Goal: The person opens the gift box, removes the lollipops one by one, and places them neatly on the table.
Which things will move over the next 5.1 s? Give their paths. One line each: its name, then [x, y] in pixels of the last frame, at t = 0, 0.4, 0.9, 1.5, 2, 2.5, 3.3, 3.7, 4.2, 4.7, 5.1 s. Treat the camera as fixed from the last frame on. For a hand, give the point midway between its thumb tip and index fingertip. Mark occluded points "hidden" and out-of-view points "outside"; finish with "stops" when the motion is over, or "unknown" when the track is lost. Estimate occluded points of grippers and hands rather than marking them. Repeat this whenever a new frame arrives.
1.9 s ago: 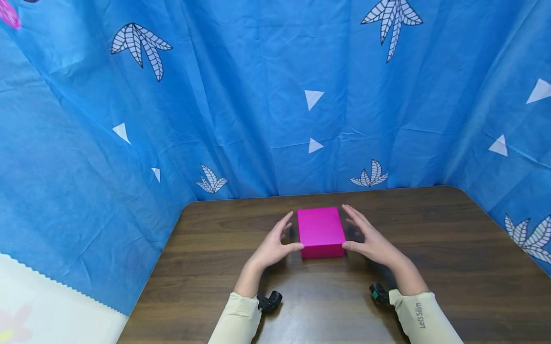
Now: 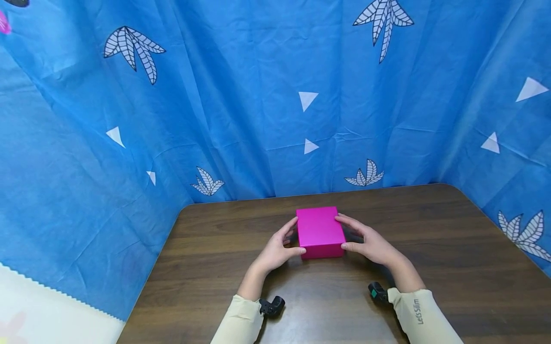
pink gift box lid: [320, 227] [320, 223] [321, 222] [322, 217] [328, 211] [328, 212] [328, 217] [326, 220] [320, 217] [308, 212] [302, 213]
left hand: [302, 233] [302, 230] [301, 227] [300, 221] [297, 217] [300, 222] [302, 220] [302, 220] [295, 216] [284, 212] [278, 211]
right hand: [339, 232] [340, 227] [341, 227] [342, 220] [348, 214] [350, 215] [351, 214] [350, 214] [346, 208] [331, 219] [324, 222]

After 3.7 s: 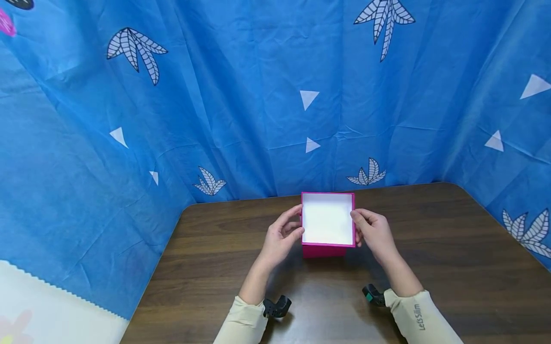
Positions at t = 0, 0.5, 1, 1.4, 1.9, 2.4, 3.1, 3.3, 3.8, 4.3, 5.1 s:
pink gift box lid: [328, 219] [322, 216] [309, 211] [303, 212] [292, 214] [275, 214] [253, 224] [254, 230] [256, 237] [256, 240] [255, 242]
left hand: [304, 219] [297, 215] [286, 211] [280, 210] [270, 208] [251, 205] [232, 215] [232, 220] [237, 230] stops
right hand: [351, 213] [348, 206] [333, 218] [325, 221] [314, 224] [295, 224] [272, 236] [272, 240] [274, 247] stops

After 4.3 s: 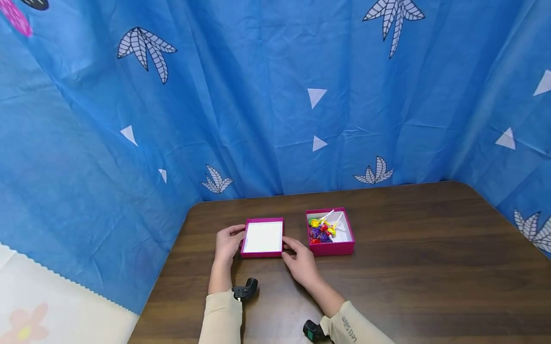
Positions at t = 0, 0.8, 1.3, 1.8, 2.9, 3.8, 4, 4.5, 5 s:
left hand: [244, 231] [243, 232] [238, 225] [241, 206] [311, 228] [317, 235] stops
right hand: [281, 248] [281, 248] [281, 248] [280, 238] [323, 206] [330, 206] [327, 208] [319, 215] [314, 231]

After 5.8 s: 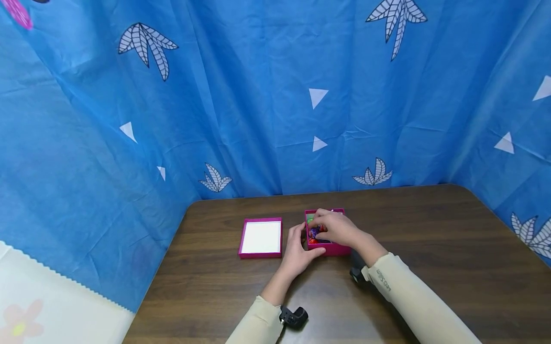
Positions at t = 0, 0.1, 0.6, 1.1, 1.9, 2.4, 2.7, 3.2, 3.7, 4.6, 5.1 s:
purple lollipop: [315, 232] [315, 232] [316, 230] [317, 227] [333, 210] [352, 204] [359, 205] [362, 211] [360, 216] stops
right hand: [312, 237] [312, 237] [313, 237] [313, 232] [332, 211] [350, 202] [360, 203] [364, 208] [362, 212] [364, 214] [369, 213]

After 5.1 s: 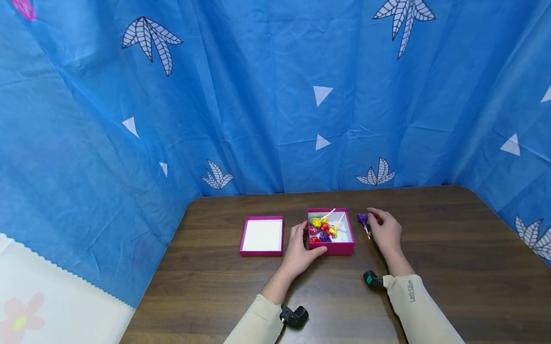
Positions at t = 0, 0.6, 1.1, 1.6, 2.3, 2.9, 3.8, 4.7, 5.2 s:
yellow lollipop: [317, 222] [317, 222] [317, 222] [317, 222] [316, 222] [318, 223] [318, 217] [340, 207] [358, 207]
right hand: [371, 213] [370, 211] [338, 213] [317, 221] [315, 224] [316, 225] [317, 219] [339, 208] [357, 206]

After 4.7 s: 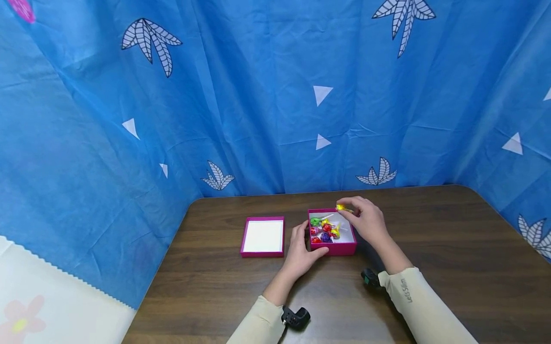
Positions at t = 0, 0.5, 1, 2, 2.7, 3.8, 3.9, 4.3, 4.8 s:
yellow lollipop: [341, 207] [359, 207] [373, 208] [374, 216] [373, 218] [370, 217] [370, 217] [370, 217] hidden
right hand: [340, 208] [358, 206] [373, 207] [378, 215] [377, 216] [383, 211] [382, 210] [373, 206] [345, 212]

